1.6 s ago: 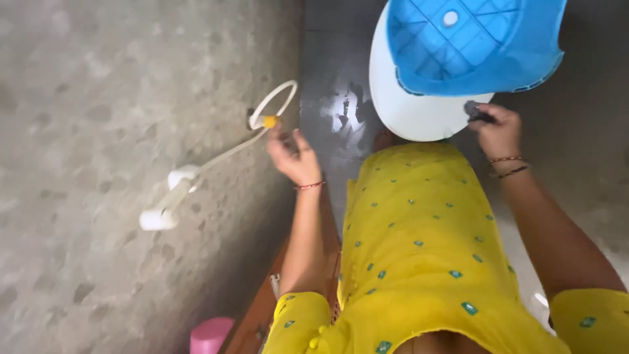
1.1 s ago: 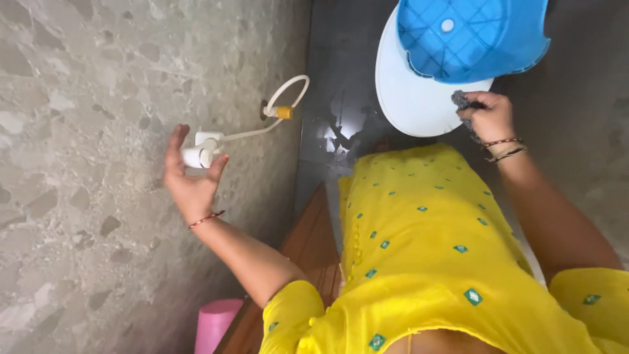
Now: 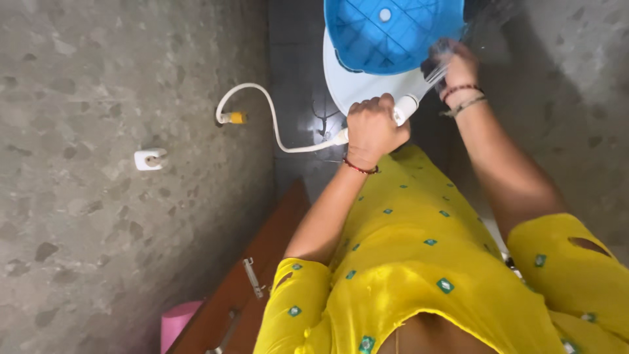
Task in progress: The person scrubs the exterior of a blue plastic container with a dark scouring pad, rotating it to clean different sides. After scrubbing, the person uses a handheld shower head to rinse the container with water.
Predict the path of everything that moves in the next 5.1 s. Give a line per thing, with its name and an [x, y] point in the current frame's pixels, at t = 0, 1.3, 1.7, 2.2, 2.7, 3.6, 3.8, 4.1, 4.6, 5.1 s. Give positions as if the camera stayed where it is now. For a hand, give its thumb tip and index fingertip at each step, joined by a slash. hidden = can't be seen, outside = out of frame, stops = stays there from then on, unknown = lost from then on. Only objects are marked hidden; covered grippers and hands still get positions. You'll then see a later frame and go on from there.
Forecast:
white handheld spray head with hose: [393, 114] [375, 87] [365, 77] [362, 75] [363, 72] [361, 91] [362, 81] [356, 76] [349, 66] [342, 61]
dark scouring pad: [435, 59] [402, 63] [402, 80] [398, 71] [405, 87] [421, 86] stops
left hand: [402, 115]/[390, 109] [379, 97]/[372, 81] [369, 81]/[364, 68] [367, 78]/[362, 67] [368, 80]/[359, 66] [365, 94]/[357, 84] [365, 85]/[357, 76] [359, 78]/[352, 67] [355, 67]/[345, 54] [350, 61]/[338, 47]
right hand: [441, 42]/[439, 35] [410, 60]/[412, 53] [394, 85]/[403, 69] [393, 75]/[419, 53] [398, 85]/[426, 54] [429, 95]/[426, 62] [427, 93]/[425, 56] stops

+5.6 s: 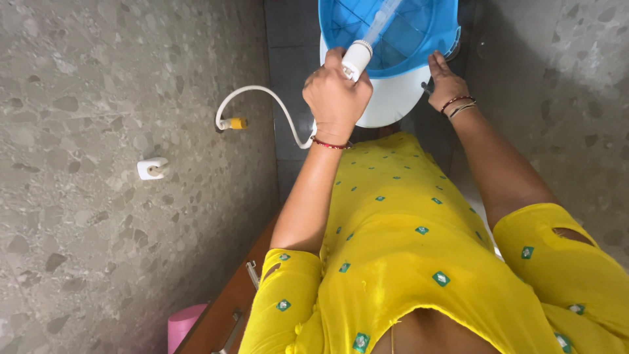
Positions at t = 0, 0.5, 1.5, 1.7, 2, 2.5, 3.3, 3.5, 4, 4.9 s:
white handheld spray head with hose: [351, 67] [336, 70] [287, 78] [284, 77] [284, 79] [282, 82] [279, 69] [278, 55] [302, 27] [329, 51]
left hand: [358, 71]/[344, 54] [344, 69]/[329, 58] [296, 76]/[277, 68] [292, 77]/[272, 67] [292, 78]/[272, 70] [291, 83]/[272, 75] [281, 73]/[268, 68] [278, 64]/[266, 53] [292, 36]/[292, 23] [318, 59]/[318, 48]

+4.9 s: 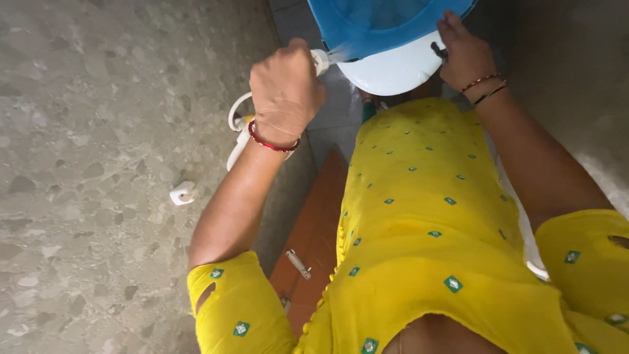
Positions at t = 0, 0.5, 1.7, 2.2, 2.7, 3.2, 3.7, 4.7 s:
white handheld spray head with hose: [314, 65] [336, 76] [406, 58] [380, 113] [385, 116] [394, 94] [404, 65] [416, 94]
dark scouring pad: [438, 51] [407, 61] hidden [382, 159] [382, 161] [386, 142] [398, 121] hidden
left hand: [303, 76]/[301, 65] [329, 89]/[326, 73] [433, 60]/[393, 50] outside outside [395, 9]/outside [397, 98]/[391, 66] [418, 113]/[402, 116]
right hand: [450, 59]/[441, 22] [415, 68]/[409, 50] [384, 85]/[385, 62] [359, 145]/[366, 128] [365, 145]/[368, 137] [372, 123]/[375, 115] [386, 82]/[387, 80] [419, 17]/outside

